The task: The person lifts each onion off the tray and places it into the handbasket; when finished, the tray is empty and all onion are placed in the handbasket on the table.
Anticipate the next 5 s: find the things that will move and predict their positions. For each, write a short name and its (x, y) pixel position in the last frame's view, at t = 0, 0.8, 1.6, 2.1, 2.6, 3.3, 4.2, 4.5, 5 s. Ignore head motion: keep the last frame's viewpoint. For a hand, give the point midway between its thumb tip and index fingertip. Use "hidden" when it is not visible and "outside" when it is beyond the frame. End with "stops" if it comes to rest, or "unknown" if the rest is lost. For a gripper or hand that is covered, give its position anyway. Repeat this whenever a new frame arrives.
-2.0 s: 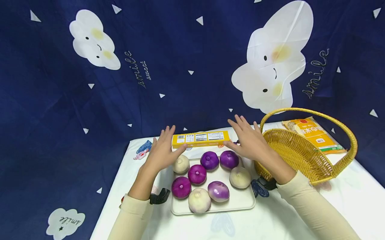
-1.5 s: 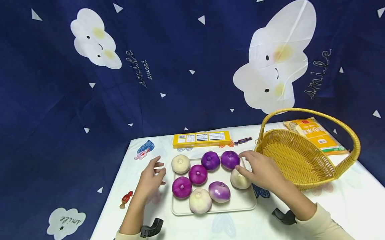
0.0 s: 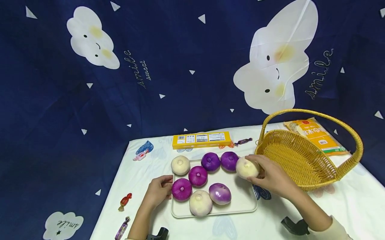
white onion: (247, 168) (276, 161) (279, 158) stops
dark purple onion: (229, 161) (229, 161) (229, 161) (229, 160) (228, 160) (263, 143) (268, 152) (266, 155) (268, 162)
right hand: (245, 169) (273, 161) (239, 152) (225, 161) (224, 162) (259, 146) (264, 152) (263, 155) (265, 157)

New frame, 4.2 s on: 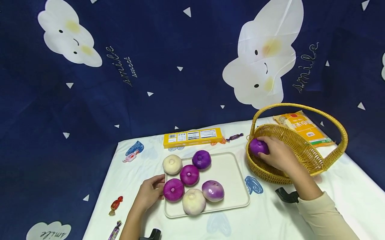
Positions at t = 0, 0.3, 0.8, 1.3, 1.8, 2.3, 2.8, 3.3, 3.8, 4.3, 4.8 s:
dark purple onion: (259, 147) (257, 150) (259, 157) stops
light purple onion: (213, 191) (213, 191) (213, 191) (213, 191) (212, 191) (214, 191) (254, 144) (271, 136) (266, 142) (265, 144) (263, 144)
right hand: (255, 147) (254, 150) (256, 153) (221, 172) (212, 193) (212, 194) (251, 148) (266, 136) (261, 141) (262, 142) (260, 139)

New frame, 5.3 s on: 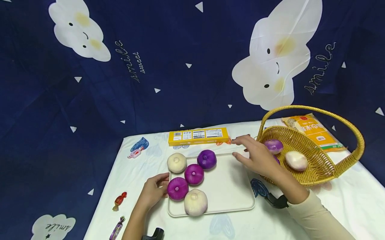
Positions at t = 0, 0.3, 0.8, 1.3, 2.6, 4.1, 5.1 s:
dark purple onion: (207, 159) (207, 159) (207, 160) (208, 157) (273, 152) (279, 152) (280, 153)
right hand: (229, 149) (208, 159) (203, 162) (203, 159) (271, 155) (275, 149) (260, 144)

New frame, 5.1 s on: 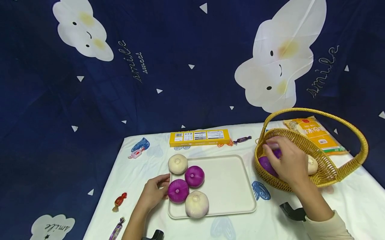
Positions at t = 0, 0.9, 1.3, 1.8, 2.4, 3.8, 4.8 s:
white onion: (197, 205) (197, 204) (197, 204) (204, 197) (234, 171) (289, 163) (287, 173)
right hand: (263, 146) (190, 207) (190, 208) (199, 199) (231, 172) (287, 163) (281, 171)

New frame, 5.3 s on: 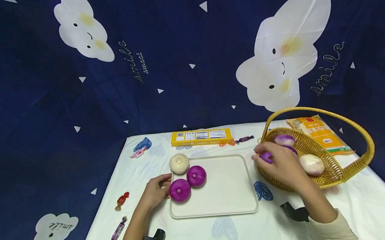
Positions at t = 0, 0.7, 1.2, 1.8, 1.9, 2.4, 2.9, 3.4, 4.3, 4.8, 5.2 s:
magenta onion: (196, 176) (196, 176) (196, 176) (197, 178) (197, 178) (195, 179) (202, 171) (241, 153) (274, 147) stops
right hand: (251, 155) (191, 173) (190, 176) (197, 173) (197, 174) (191, 181) (198, 173) (239, 157) (272, 146) (260, 146) (193, 186)

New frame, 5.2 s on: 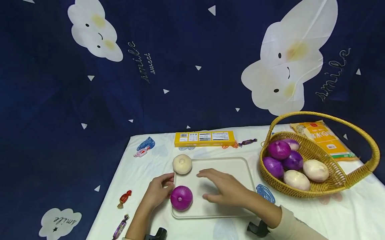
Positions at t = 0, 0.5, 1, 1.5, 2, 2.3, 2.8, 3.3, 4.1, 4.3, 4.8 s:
magenta onion: (181, 198) (181, 199) (182, 197) (208, 170) (258, 153) (282, 151) (307, 143) (315, 150) (311, 153) stops
right hand: (197, 186) (177, 201) (178, 198) (205, 171) (257, 155) (282, 152) (309, 143) (317, 149) (309, 147) (297, 144) (204, 153)

